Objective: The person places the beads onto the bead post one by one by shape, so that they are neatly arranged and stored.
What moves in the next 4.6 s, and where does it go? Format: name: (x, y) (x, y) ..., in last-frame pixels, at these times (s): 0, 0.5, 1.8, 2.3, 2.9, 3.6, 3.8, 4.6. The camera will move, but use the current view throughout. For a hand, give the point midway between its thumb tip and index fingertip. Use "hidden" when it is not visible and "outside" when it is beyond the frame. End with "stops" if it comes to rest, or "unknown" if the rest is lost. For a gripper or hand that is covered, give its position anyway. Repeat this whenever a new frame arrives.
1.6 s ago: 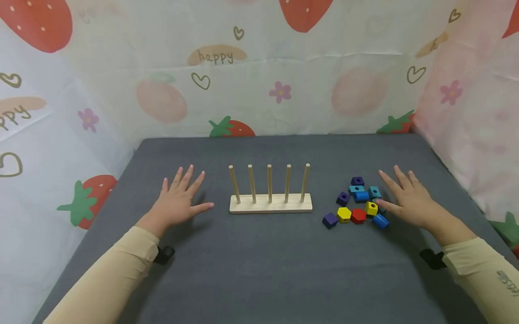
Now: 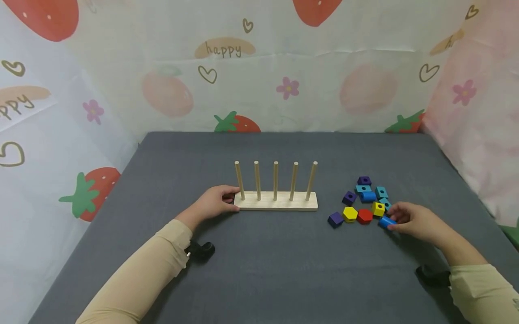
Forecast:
blue cylindrical bead: (388, 223) (387, 223) (353, 177) (323, 152) (274, 147) (240, 158) (238, 157) (238, 165)
right hand: (374, 217) (370, 221) (340, 177) (314, 154) (269, 151) (238, 159) (234, 159) (237, 163)

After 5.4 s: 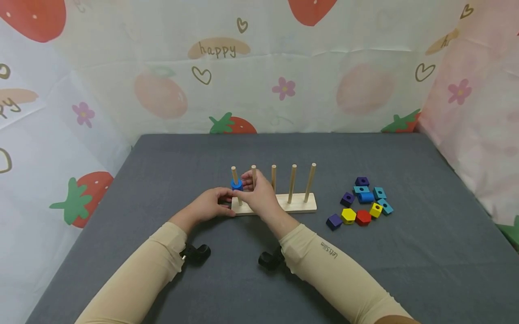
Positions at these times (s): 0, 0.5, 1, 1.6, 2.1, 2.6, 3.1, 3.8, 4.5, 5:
blue cylindrical bead: (237, 187) (238, 194) (239, 197) (239, 200) stops
right hand: (237, 182) (238, 193) (239, 195) (240, 195) (240, 179) (240, 159) (271, 143) (342, 158) (354, 188) (352, 195)

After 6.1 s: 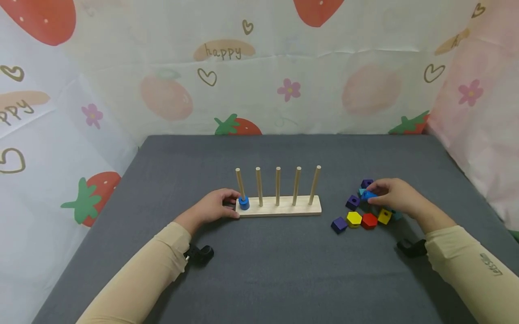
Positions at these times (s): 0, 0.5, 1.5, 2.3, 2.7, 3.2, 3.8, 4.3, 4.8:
blue cylindrical bead: (368, 196) (363, 175) (310, 142) (247, 159) (238, 162) (237, 164) (238, 172) (240, 179) (242, 187)
right hand: (355, 195) (348, 173) (300, 144) (243, 161) (234, 164) (234, 167) (236, 172) (242, 172) (241, 185)

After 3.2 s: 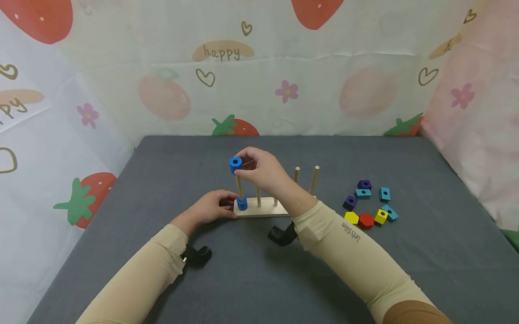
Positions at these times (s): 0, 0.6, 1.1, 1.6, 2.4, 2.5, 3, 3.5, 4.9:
blue cylindrical bead: (236, 165) (237, 173) (238, 180) (240, 187) (242, 195) stops
right hand: (233, 168) (234, 173) (240, 172) (239, 186) (241, 194) (241, 194) (241, 190) (242, 177) (308, 168)

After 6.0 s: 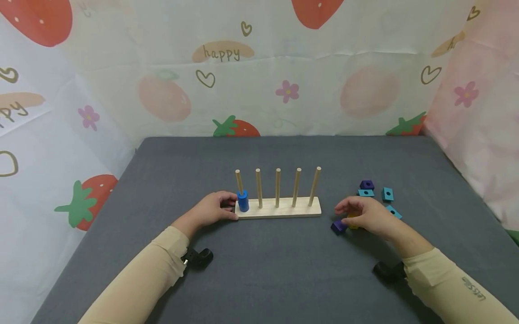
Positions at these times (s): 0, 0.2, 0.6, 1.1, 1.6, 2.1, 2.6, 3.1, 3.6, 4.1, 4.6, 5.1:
purple square bead: (338, 227) (338, 227) (339, 227) (338, 220) (337, 207) (337, 207) (336, 190) (330, 160) (301, 154) (270, 159) (258, 165) (259, 166)
right hand: (330, 213) (330, 214) (330, 221) (329, 216) (326, 199) (325, 203) (325, 188) (323, 164) (295, 156) (263, 161) (253, 166) (254, 169)

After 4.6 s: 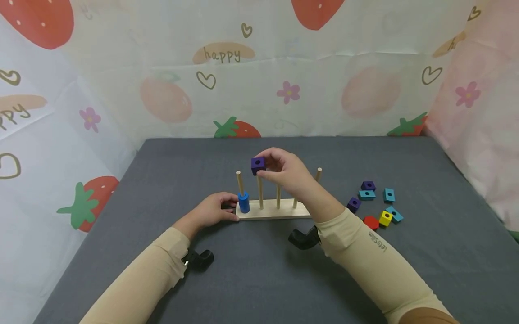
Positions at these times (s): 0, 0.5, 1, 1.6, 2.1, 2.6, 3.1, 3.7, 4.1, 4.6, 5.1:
purple square bead: (259, 166) (259, 167) (258, 173) (260, 182) (261, 190) (261, 197) (261, 202) stops
right hand: (254, 167) (254, 170) (258, 169) (258, 182) (258, 189) (260, 194) (262, 198) (262, 198) (262, 191) (264, 183) (270, 170)

